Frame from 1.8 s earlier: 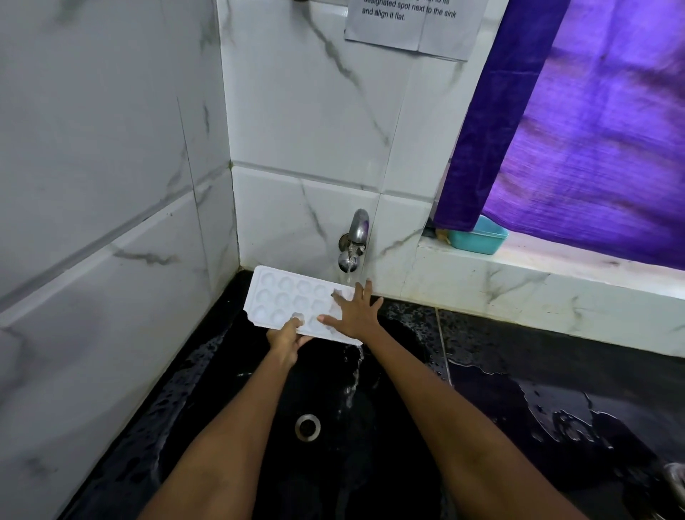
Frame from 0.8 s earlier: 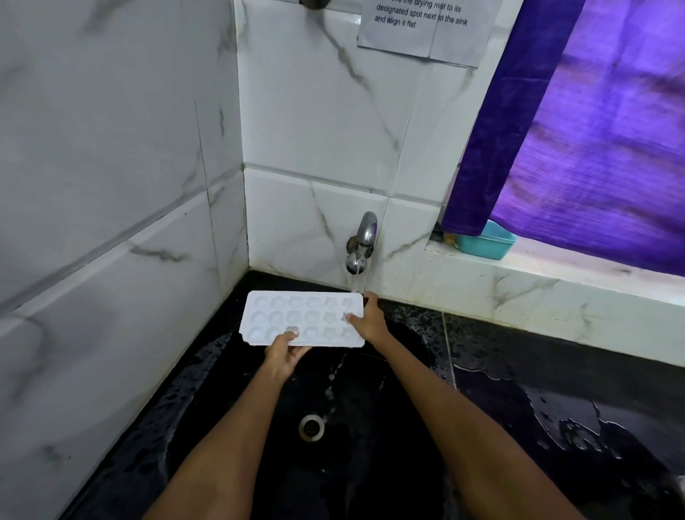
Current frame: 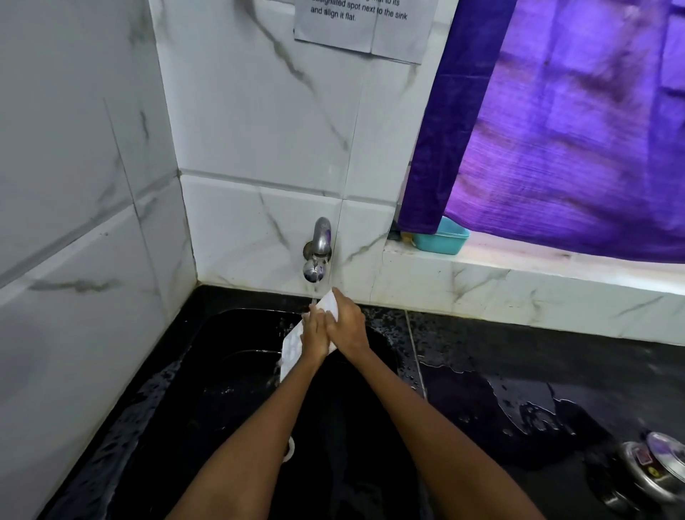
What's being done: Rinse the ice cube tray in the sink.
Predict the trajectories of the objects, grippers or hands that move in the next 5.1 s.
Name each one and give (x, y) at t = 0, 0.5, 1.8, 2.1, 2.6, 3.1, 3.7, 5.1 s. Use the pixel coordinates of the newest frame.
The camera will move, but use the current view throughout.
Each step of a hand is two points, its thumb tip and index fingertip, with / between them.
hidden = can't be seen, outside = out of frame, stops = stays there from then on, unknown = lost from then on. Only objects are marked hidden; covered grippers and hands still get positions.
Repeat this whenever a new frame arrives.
white ice cube tray: (303, 336) (315, 337) (276, 363) (288, 347) (294, 337) (307, 338) (313, 327) (268, 346)
left hand: (322, 314)/(317, 311) (272, 338)/(265, 363) (191, 361)/(232, 372) (245, 359)/(242, 353) (258, 359)/(261, 337) (321, 315)/(306, 313) (269, 321)/(276, 346) (222, 345)/(223, 371)
right hand: (327, 309)/(336, 287) (352, 302)/(353, 286) (313, 339)/(319, 324) (337, 341)/(328, 307) (342, 300)/(340, 316) (349, 288)/(346, 304) (356, 286)/(359, 301) (293, 301)/(297, 306)

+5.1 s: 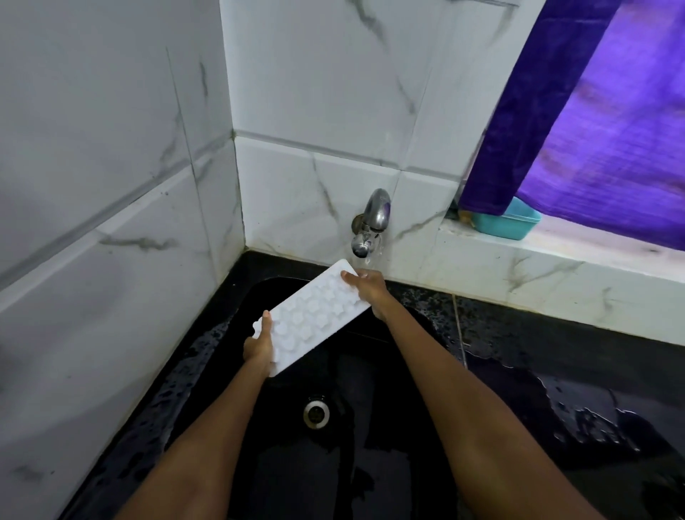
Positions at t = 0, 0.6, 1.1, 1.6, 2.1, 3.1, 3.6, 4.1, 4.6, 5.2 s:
white ice cube tray: (311, 317) (357, 325) (367, 313) (356, 322) (341, 342) (338, 346) (354, 365) (377, 344) (370, 311) (345, 385)
left hand: (268, 312)/(267, 337) (300, 327)/(322, 338) (324, 320)/(321, 322) (314, 301)/(313, 318) (353, 305)/(335, 307) (344, 333)/(341, 317) (352, 360)/(331, 292) (318, 346)/(314, 345) (303, 324)/(308, 323) (289, 384)/(281, 372)
right hand: (340, 276)/(343, 281) (402, 304)/(393, 297) (416, 294)/(415, 283) (397, 298)/(394, 296) (367, 285)/(356, 289) (372, 285)/(376, 287) (376, 336)/(375, 327) (424, 347)/(423, 339) (436, 318)/(427, 303) (408, 385)/(416, 396)

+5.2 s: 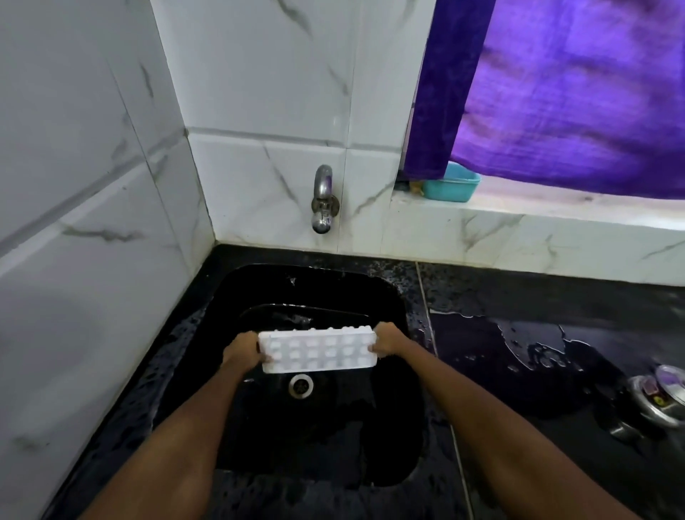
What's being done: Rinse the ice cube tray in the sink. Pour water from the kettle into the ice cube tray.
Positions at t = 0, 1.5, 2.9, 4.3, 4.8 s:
white ice cube tray: (318, 350) (551, 436) (576, 449) (571, 452) (571, 452)
small steel kettle: (658, 396) (658, 396) (657, 394) (539, 381) (547, 379)
left hand: (267, 355)/(259, 347) (489, 427)/(473, 414) (479, 426)/(470, 411) (495, 439)/(485, 441) (495, 437)/(473, 428)
right hand: (375, 342)/(383, 350) (618, 427)/(617, 424) outside (568, 382)/(619, 390) (574, 377)/(622, 389)

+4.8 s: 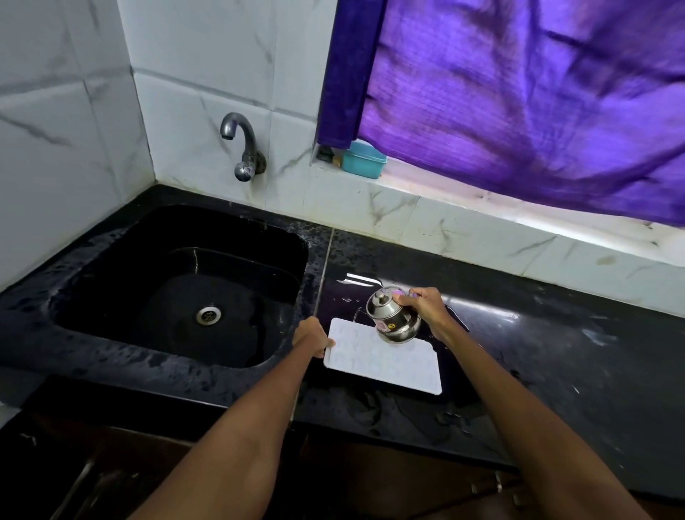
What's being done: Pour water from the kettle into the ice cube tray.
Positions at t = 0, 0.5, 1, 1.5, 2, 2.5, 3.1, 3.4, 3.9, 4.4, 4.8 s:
small steel kettle: (393, 314) (393, 315) (388, 318) (387, 311) (402, 321) (407, 324) (406, 323) (410, 312) (420, 327) (424, 330) (425, 330)
right hand: (395, 301)/(416, 305) (394, 302)/(416, 305) (388, 302)/(411, 306) (393, 296)/(403, 307) (405, 303)/(422, 307) (408, 305)/(427, 311) (410, 304)/(429, 311) (418, 294)/(433, 301) (422, 309)/(437, 315) stops

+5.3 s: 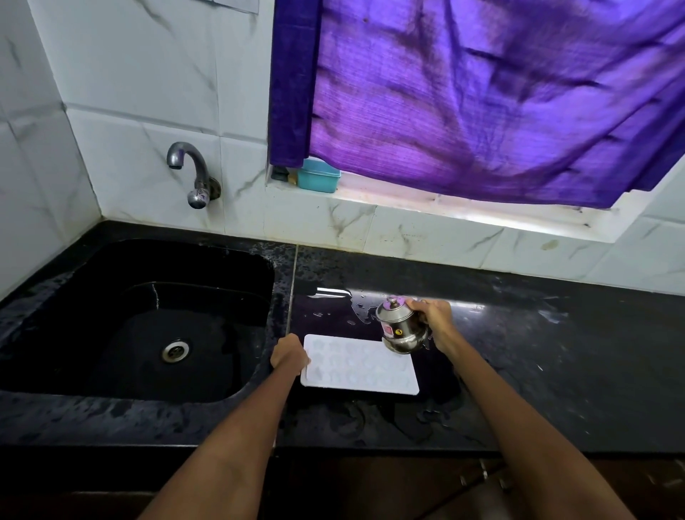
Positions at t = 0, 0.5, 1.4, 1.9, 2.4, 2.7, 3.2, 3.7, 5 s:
small steel kettle: (402, 325) (410, 342) (412, 339) (413, 332) (425, 347) (424, 344) (427, 343) (433, 328) (439, 356)
right hand: (406, 305)/(412, 312) (408, 324)/(423, 328) (410, 320)/(423, 327) (417, 311)/(423, 315) (424, 328)/(439, 334) (424, 326)/(441, 333) (427, 322)/(440, 331) (440, 308)/(447, 314) (441, 335)/(455, 347)

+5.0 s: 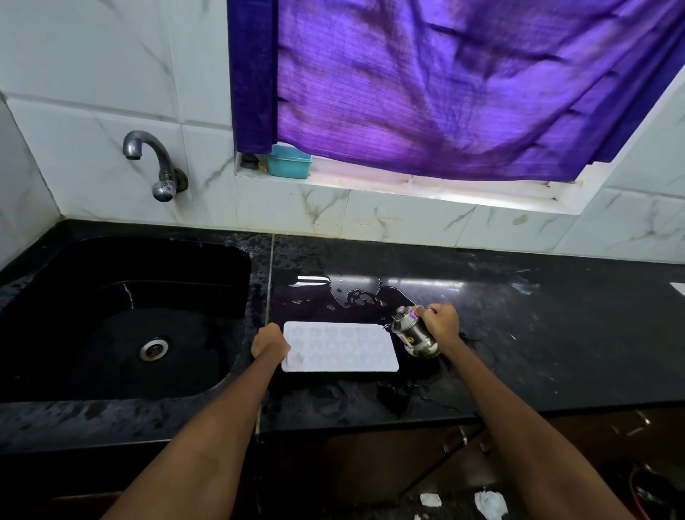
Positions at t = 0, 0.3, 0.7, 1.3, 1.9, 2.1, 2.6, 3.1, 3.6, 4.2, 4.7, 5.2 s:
small steel kettle: (415, 332) (415, 325) (417, 335) (419, 344) (420, 334) (418, 326) (410, 339) (406, 338) (407, 338) (401, 322) (387, 335) (388, 333)
right hand: (417, 312)/(430, 323) (422, 306)/(429, 317) (420, 314)/(432, 324) (422, 323)/(433, 334) (427, 316)/(439, 324) (425, 307)/(436, 316) (413, 319)/(430, 327) (406, 318)/(422, 327) (407, 318)/(425, 325) (406, 302)/(414, 310) (384, 313)/(403, 320) (384, 312)/(401, 320)

